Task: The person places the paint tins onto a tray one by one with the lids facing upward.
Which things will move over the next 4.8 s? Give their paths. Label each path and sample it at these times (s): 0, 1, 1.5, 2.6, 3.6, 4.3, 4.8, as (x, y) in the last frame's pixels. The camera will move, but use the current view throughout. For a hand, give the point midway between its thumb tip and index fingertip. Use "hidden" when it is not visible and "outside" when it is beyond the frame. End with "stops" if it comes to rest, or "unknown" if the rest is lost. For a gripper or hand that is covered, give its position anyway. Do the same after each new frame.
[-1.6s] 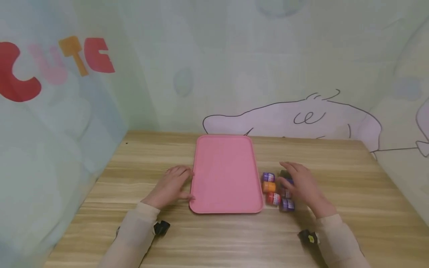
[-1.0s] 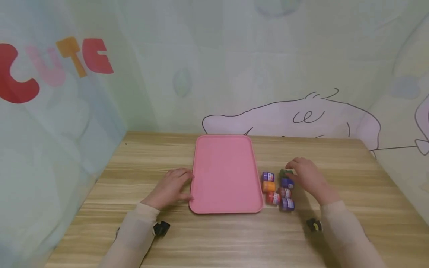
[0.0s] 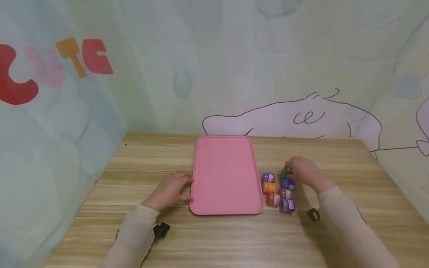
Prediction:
green paint tin: (286, 174) (286, 172) (283, 167) (257, 183) (239, 197) stops
right hand: (277, 174) (275, 173) (272, 170) (247, 185) (231, 197) stops

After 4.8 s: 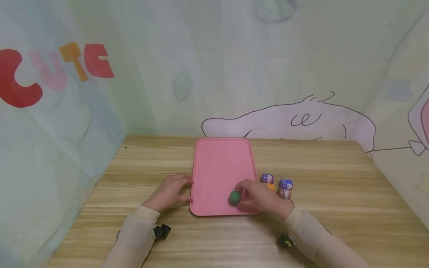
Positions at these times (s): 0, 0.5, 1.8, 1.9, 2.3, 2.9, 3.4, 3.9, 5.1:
purple paint tin: (267, 179) (267, 179) (267, 179) (267, 179) (267, 179) (267, 178) (266, 177) (266, 177) (259, 172)
right hand: (228, 197) (230, 195) (259, 175) (260, 175) (261, 174) (259, 175) (257, 177) (256, 177) (248, 174)

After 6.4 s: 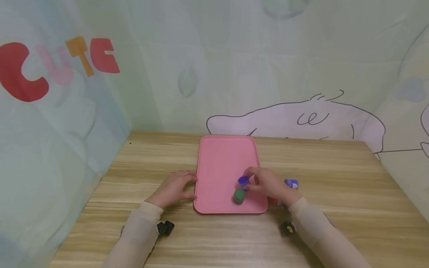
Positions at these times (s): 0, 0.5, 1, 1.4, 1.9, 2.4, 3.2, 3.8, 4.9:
right hand: (234, 181) (232, 181) (232, 183) (232, 184) (234, 183) (240, 182) (254, 179) (259, 185) (261, 188)

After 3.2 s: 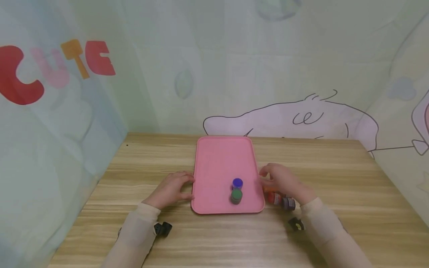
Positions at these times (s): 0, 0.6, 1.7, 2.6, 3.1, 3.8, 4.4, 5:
orange paint tin: (269, 188) (269, 188) (269, 184) (267, 180) (259, 177) (250, 178) (245, 176) (241, 174)
right hand: (251, 178) (256, 184) (258, 187) (257, 181) (249, 177) (242, 177) (237, 175) (233, 174)

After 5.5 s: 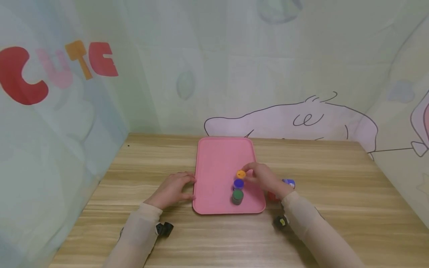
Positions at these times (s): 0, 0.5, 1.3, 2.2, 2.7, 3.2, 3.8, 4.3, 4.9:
right hand: (233, 174) (233, 175) (239, 174) (251, 179) (257, 186) (260, 193) (262, 196) (263, 195) (260, 190)

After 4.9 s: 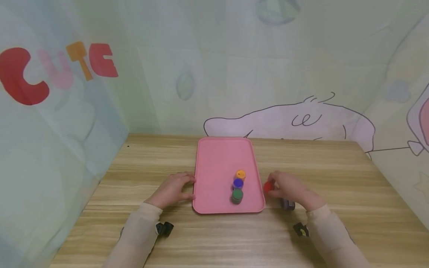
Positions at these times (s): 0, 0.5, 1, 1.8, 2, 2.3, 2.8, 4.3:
red paint tin: (269, 188) (266, 182) (260, 176) (251, 170) (249, 169) (246, 167) stops
right hand: (259, 189) (256, 184) (249, 177) (240, 171) (239, 169) (238, 167) (235, 167) (242, 166)

